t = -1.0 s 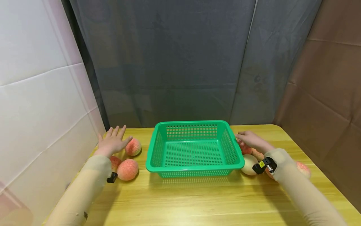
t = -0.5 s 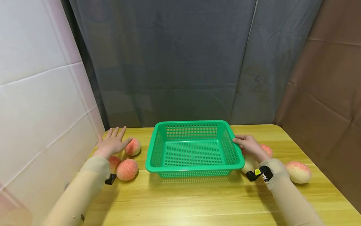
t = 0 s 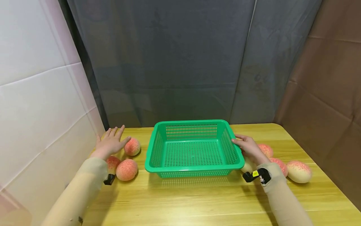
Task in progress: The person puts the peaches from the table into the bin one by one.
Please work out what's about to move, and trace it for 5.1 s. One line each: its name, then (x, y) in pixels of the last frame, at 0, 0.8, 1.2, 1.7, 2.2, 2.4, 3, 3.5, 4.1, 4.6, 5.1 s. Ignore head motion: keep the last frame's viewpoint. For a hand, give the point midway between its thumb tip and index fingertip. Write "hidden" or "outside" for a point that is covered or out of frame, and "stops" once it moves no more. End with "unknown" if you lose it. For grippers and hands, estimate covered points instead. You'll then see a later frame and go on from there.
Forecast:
left hand: (121, 131) (135, 131) (141, 134) (129, 126) (130, 134) (130, 137) (132, 141) (132, 144) (132, 144) (131, 145) (130, 139)

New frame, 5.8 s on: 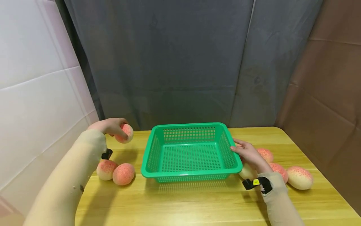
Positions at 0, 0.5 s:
pink and cream peach: (125, 133) (132, 119)
left hand: (123, 132) (131, 118)

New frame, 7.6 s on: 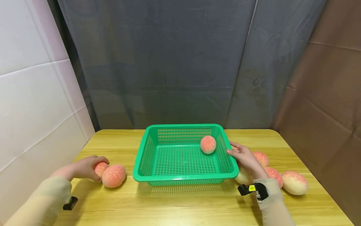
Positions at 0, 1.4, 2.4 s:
cream peach with pink blush: (100, 171) (89, 146) (138, 123)
left hand: (97, 172) (89, 146) (136, 126)

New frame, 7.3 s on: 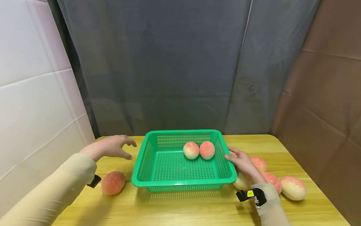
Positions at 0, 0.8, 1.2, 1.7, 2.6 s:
mostly pink peach: (113, 183) (116, 184) (116, 184) (114, 172) hidden
left hand: (129, 152) (117, 185) (117, 186) (114, 171) unknown

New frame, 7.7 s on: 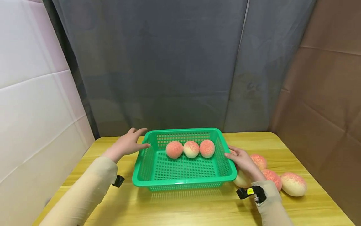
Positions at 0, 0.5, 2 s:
left hand: (142, 137) (132, 147) (133, 150)

